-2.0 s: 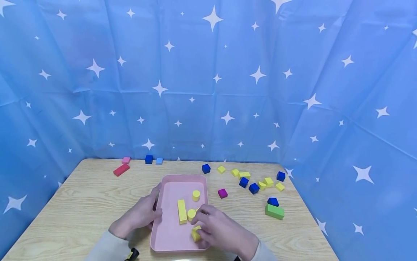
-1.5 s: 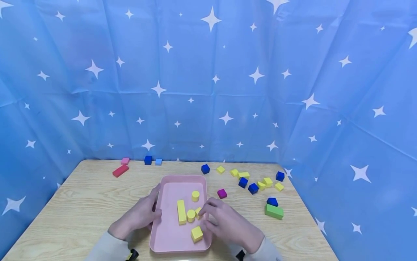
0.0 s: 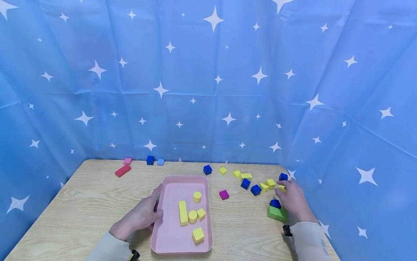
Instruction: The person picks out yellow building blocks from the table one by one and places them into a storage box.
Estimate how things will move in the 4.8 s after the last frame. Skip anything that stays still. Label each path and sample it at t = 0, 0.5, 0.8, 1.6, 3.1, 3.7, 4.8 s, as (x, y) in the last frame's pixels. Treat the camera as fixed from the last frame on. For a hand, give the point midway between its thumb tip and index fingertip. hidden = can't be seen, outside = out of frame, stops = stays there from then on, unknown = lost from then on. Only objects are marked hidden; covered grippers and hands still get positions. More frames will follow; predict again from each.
small yellow square block: (281, 188) (282, 189) (282, 189) (276, 192) (261, 184) (225, 186) (185, 187)
right hand: (281, 186) (287, 191) (286, 190) (282, 192) (264, 186) (227, 187) (187, 191)

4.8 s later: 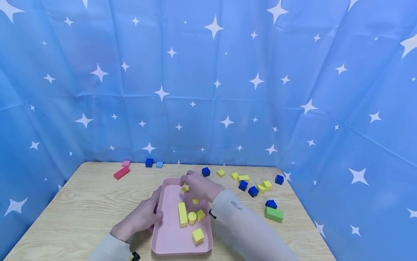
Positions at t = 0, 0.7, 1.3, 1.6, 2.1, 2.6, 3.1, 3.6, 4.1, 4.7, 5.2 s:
yellow cube block: (267, 185) (267, 185) (267, 185) (267, 185) (267, 185) (266, 185) (269, 187) (268, 182) (259, 181) (241, 182) (223, 184)
right hand: (186, 192) (194, 190) (221, 179) (238, 177) (263, 180) (270, 190) (273, 190) (271, 184) (261, 181) (243, 182) (225, 186)

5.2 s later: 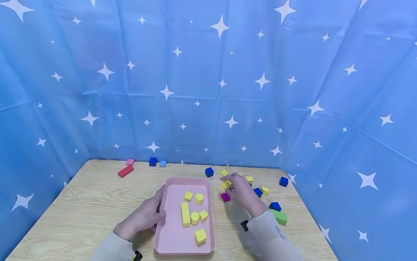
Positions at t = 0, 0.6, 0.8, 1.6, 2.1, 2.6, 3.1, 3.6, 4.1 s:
yellow cube block: (227, 185) (211, 187) (207, 186) (199, 189) stops
right hand: (228, 186) (212, 188) (209, 187) (204, 188) (208, 188) (222, 187) (238, 186) (257, 181) (270, 184)

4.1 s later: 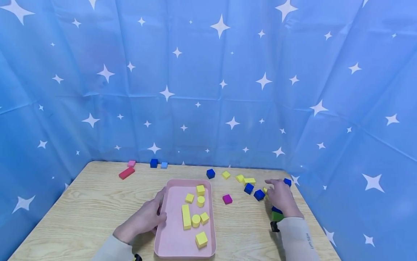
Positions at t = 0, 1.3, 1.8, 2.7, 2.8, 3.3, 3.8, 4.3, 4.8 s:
yellow half-round block: (265, 191) (267, 191) (263, 186) (226, 190) (223, 191) (213, 197) (201, 205) (199, 209) (200, 210)
right hand: (272, 186) (272, 192) (268, 187) (230, 192) (228, 193) (216, 198) (204, 208) (203, 209) (212, 197)

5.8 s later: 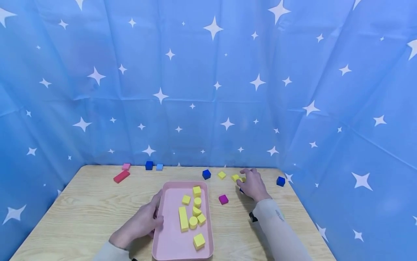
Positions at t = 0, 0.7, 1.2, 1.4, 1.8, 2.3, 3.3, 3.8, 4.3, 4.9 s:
yellow rectangular block: (244, 180) (242, 180) (240, 179) (239, 179) (232, 178) (216, 179) (175, 206) (171, 216) stops
right hand: (244, 177) (245, 180) (244, 179) (243, 178) (235, 178) (217, 181) (176, 211) (173, 216) (177, 207) (193, 188)

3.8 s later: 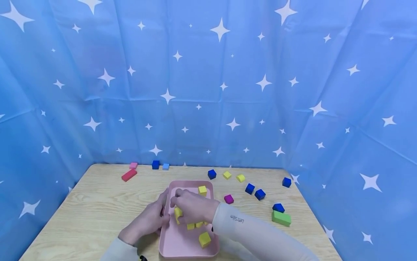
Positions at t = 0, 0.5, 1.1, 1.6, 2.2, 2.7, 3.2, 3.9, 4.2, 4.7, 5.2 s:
small flat yellow block: (227, 175) (227, 175) (227, 175) (227, 175) (227, 175) (225, 176) (224, 179) (223, 178) (219, 174) (209, 174) (196, 179)
right hand: (179, 215) (184, 206) (199, 188) (215, 176) (225, 174) (228, 177) (229, 182) (226, 181) (222, 177) (210, 178) (198, 183)

